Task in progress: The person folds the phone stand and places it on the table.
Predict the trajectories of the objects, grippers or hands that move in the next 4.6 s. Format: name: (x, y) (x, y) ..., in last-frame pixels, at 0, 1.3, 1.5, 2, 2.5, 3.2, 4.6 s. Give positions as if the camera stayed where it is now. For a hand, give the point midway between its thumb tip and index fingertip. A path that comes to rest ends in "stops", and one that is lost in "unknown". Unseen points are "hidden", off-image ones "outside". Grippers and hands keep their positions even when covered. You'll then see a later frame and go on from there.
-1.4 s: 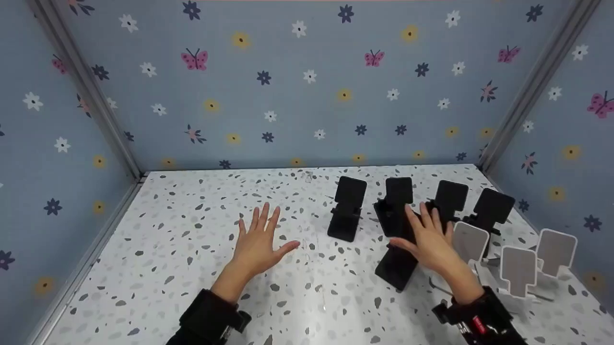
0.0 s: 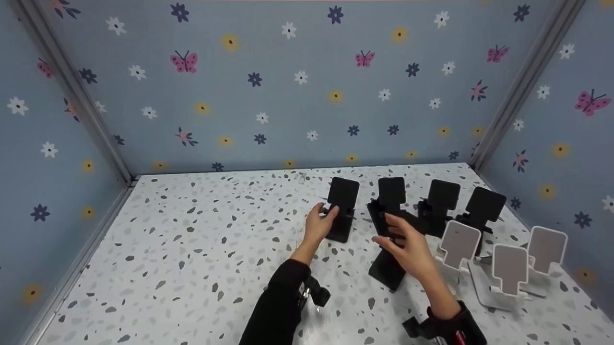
black folding phone stand: (341, 209) (341, 210) (339, 211) (336, 216) (338, 219) (334, 222) (332, 228)
left hand: (323, 200) (324, 208) (322, 210) (318, 216) stops
right hand: (373, 222) (347, 239) (347, 237) (337, 237) (335, 240) (334, 243) (333, 247)

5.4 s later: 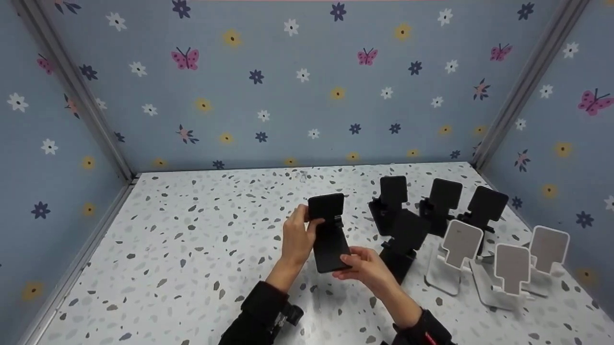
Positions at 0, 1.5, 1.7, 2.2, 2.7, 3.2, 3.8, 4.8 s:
black folding phone stand: (329, 232) (332, 240) (333, 242) (333, 244) (335, 241) (337, 225) (335, 220) (343, 218)
left hand: (312, 211) (314, 206) (316, 210) (318, 218) (318, 225) (323, 231) (319, 228) (321, 225)
right hand: (331, 251) (330, 253) (332, 252) (333, 252) (333, 248) (337, 233) (337, 223) (348, 220)

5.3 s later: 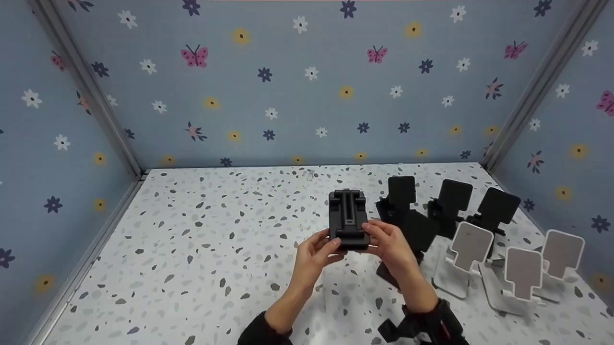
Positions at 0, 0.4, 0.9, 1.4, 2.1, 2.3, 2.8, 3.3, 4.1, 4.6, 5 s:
black folding phone stand: (348, 219) (346, 220) (342, 221) (314, 218) (298, 213) (301, 214) stops
black folding phone stand: (414, 242) (414, 242) (414, 242) (414, 242) (414, 242) (414, 242) (406, 249) (406, 249) (390, 233) (379, 224) (372, 225)
left hand: (329, 230) (328, 230) (322, 233) (296, 229) (282, 220) (285, 221) (287, 224) (287, 228) (303, 220) (343, 233) (348, 241)
right hand: (354, 221) (351, 222) (350, 224) (401, 231) (427, 236) (424, 236) (421, 235) (419, 237) (408, 218) (396, 209) (387, 208)

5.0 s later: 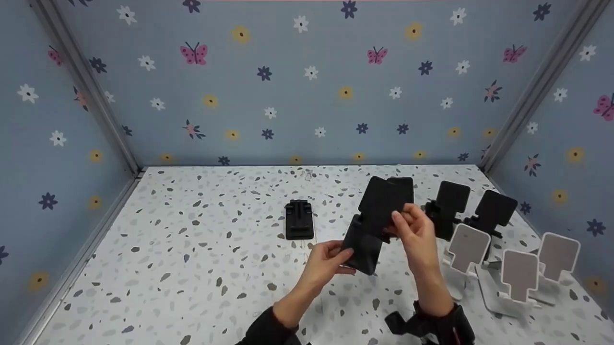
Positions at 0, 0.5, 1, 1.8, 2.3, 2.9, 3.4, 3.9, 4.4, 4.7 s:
black folding phone stand: (372, 225) (367, 228) (368, 228) (368, 231) (368, 231) (363, 233) (350, 234) (341, 233) stops
left hand: (346, 242) (343, 246) (343, 246) (345, 247) (344, 246) (341, 246) (331, 240) (326, 235) stops
right hand: (385, 209) (370, 217) (370, 219) (373, 214) (375, 212) (389, 198) (370, 211) (353, 229) (348, 240) (363, 226)

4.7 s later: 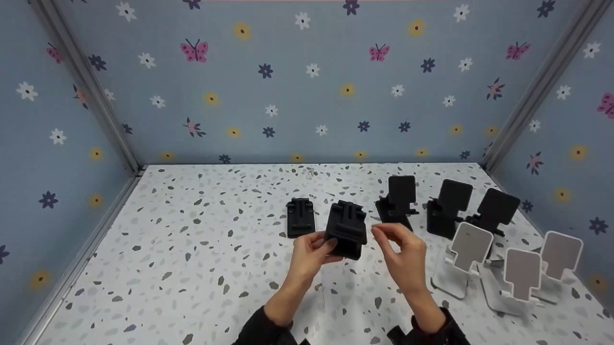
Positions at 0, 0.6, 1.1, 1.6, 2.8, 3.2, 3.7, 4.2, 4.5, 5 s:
black folding phone stand: (345, 229) (348, 229) (353, 229) (356, 229) (350, 228) (325, 221) (278, 215) (265, 219) stops
left hand: (330, 233) (332, 233) (334, 232) (336, 230) (328, 234) (304, 228) (260, 221) (246, 224) stops
right hand: (366, 225) (362, 218) (363, 219) (367, 218) (389, 222) (452, 213) (494, 215) (486, 231) (479, 239) (476, 244)

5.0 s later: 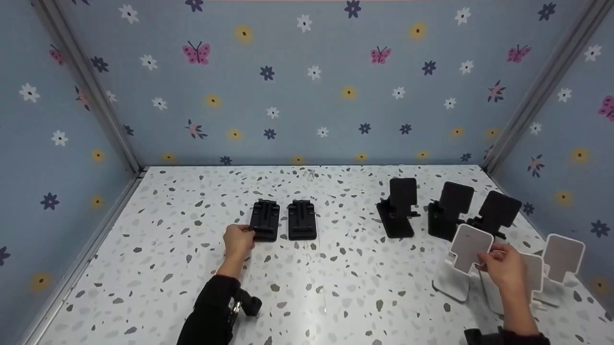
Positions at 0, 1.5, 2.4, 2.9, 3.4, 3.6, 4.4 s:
white folding phone stand: (463, 261) (393, 230) (365, 232) (367, 233) (367, 239) stops
left hand: (244, 227) (320, 231) (344, 251) stops
right hand: (478, 247) (408, 210) (374, 213) (370, 222) (369, 217) (371, 214) (385, 208)

